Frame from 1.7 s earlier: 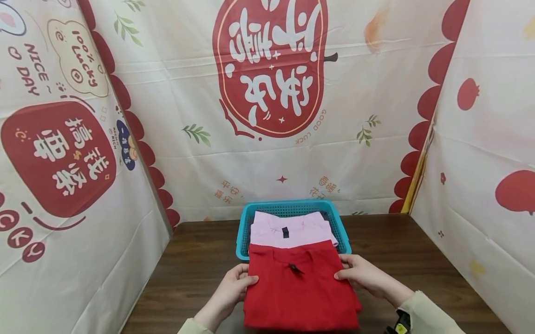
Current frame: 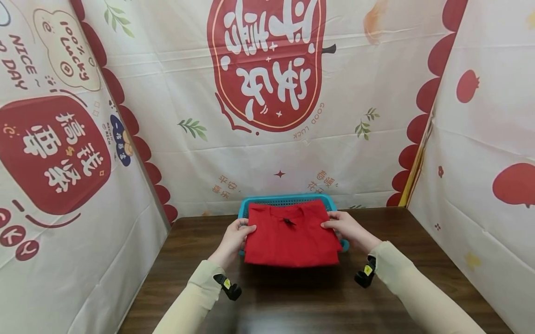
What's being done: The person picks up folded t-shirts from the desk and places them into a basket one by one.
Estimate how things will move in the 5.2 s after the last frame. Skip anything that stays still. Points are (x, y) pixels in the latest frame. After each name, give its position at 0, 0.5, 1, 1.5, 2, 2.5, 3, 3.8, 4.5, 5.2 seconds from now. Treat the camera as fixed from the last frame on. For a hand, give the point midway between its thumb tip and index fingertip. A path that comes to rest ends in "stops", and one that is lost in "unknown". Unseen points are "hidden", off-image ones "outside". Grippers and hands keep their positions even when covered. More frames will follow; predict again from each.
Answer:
folded red t-shirt: (292, 236) (291, 224) (289, 219) (290, 219) (289, 222) (290, 225) (290, 227) stops
left hand: (263, 225) (262, 215) (263, 210) (264, 210) (265, 215) (265, 218) (265, 220) (265, 224) (260, 222) (243, 212)
right hand: (329, 222) (328, 209) (328, 204) (327, 204) (325, 208) (326, 211) (325, 213) (328, 218) (332, 221) (348, 211)

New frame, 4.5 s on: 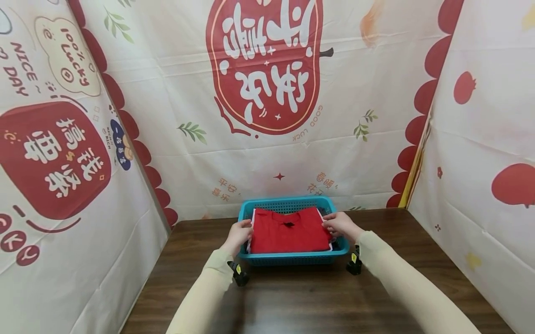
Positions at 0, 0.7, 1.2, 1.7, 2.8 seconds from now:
left hand: (260, 224) (243, 214) (231, 216) unknown
right hand: (332, 222) (348, 212) (360, 210) (363, 210) (366, 212)

